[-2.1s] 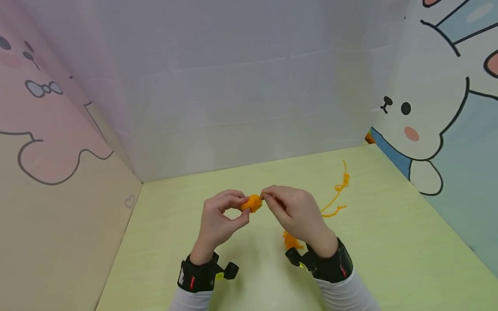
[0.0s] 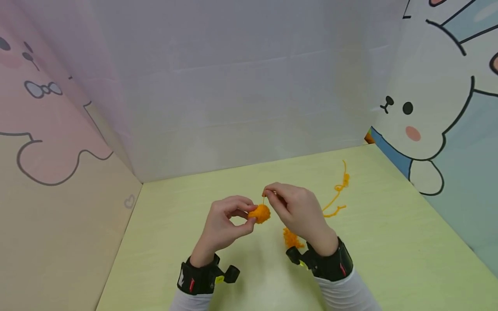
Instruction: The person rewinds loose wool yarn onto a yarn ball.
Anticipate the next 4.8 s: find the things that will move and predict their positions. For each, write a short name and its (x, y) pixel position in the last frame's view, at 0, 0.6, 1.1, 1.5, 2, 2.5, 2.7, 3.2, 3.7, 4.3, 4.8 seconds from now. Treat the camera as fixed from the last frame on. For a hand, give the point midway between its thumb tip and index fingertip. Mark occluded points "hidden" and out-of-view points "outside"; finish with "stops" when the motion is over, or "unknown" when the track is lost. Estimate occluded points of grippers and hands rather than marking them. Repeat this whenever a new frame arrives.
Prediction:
orange yarn ball: (261, 213) (250, 202) (241, 188) (251, 198) (256, 209) (246, 199) (237, 190) (244, 193) (256, 205) (255, 210) (234, 187)
left hand: (254, 218) (244, 204) (237, 194) (246, 205) (249, 213) (239, 202) (233, 195) (239, 198) (249, 210) (246, 212) (230, 193)
right hand: (264, 196) (254, 210) (247, 220) (256, 202) (257, 196) (249, 218) (247, 220) (252, 210) (261, 196) (257, 201) (246, 226)

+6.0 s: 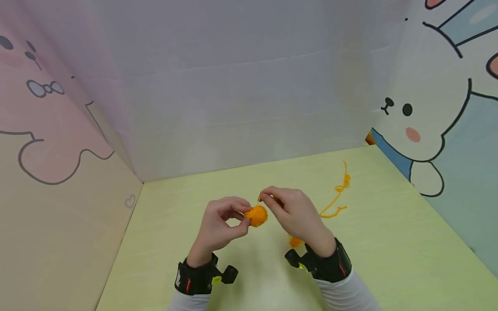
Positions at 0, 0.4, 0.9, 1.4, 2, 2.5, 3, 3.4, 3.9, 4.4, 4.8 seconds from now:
orange yarn ball: (258, 215) (243, 198) (236, 190) (251, 206) (251, 215) (236, 191) (238, 190) (257, 209) (253, 221) (230, 187) (245, 195)
left hand: (249, 218) (236, 202) (233, 197) (244, 211) (243, 218) (230, 197) (234, 196) (250, 214) (247, 222) (227, 195) (240, 202)
right hand: (260, 200) (246, 217) (252, 217) (261, 200) (254, 211) (245, 225) (257, 218) (271, 200) (258, 206) (242, 223) (258, 203)

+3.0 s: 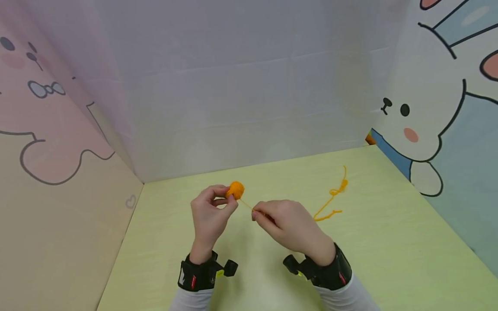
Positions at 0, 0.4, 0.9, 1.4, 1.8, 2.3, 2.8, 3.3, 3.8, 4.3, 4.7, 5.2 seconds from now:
orange yarn ball: (236, 190) (254, 209) (249, 220) (228, 187) (243, 195) (245, 203) (246, 193) (237, 198) (233, 189) (253, 206) (255, 213) (235, 192)
left hand: (232, 197) (248, 214) (243, 222) (225, 195) (238, 202) (238, 209) (240, 201) (236, 195) (234, 190) (254, 207) (254, 214) (234, 192)
right hand: (253, 218) (268, 200) (255, 206) (239, 223) (255, 203) (253, 200) (249, 205) (249, 205) (247, 223) (258, 203) (257, 198) (245, 216)

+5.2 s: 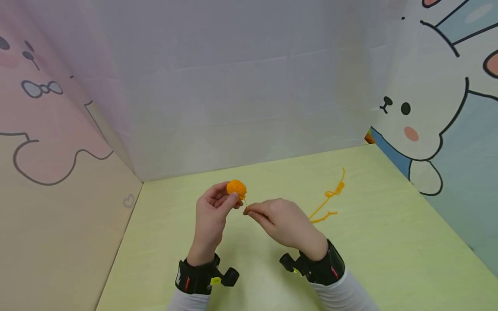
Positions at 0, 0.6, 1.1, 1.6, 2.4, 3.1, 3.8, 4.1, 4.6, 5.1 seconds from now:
orange yarn ball: (237, 189) (249, 198) (253, 216) (236, 195) (234, 196) (246, 201) (255, 216) (244, 205) (242, 198) (247, 212)
loose orange yarn strand: (328, 197) (327, 197) (322, 198) (318, 203) stops
left hand: (235, 190) (249, 201) (249, 217) (236, 199) (231, 198) (246, 205) (253, 218) (242, 206) (242, 201) (245, 211)
right hand: (247, 214) (254, 208) (252, 201) (245, 217) (242, 220) (250, 215) (254, 205) (249, 209) (248, 217) (253, 206)

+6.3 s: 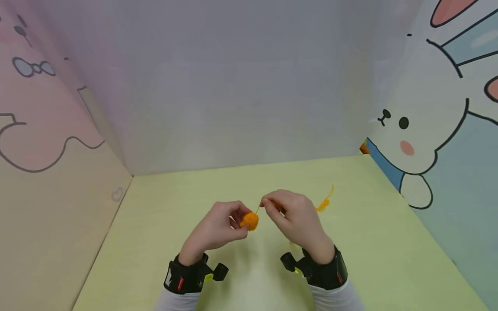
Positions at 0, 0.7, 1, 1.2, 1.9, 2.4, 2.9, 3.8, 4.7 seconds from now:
orange yarn ball: (250, 221) (246, 216) (229, 193) (228, 190) (254, 213) (243, 193) (243, 191) (253, 212) (246, 200)
left hand: (248, 223) (243, 218) (227, 196) (227, 194) (252, 216) (240, 196) (242, 196) (251, 213) (243, 203)
right hand: (261, 206) (259, 202) (247, 222) (244, 229) (256, 202) (249, 223) (253, 216) (257, 207) (250, 222)

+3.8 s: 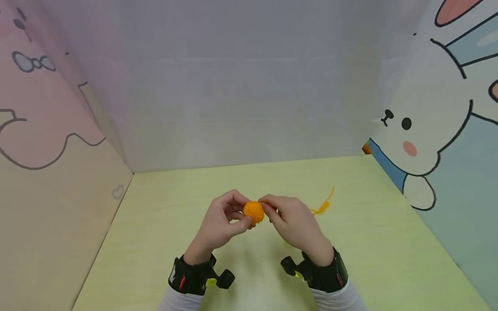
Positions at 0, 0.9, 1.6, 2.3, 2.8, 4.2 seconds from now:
orange yarn ball: (254, 213) (246, 200) (250, 201) (257, 201) (241, 187) (241, 196)
left hand: (252, 213) (244, 203) (250, 200) (258, 200) (241, 185) (238, 193)
right hand: (258, 207) (250, 222) (256, 212) (262, 209) (251, 217) (249, 207)

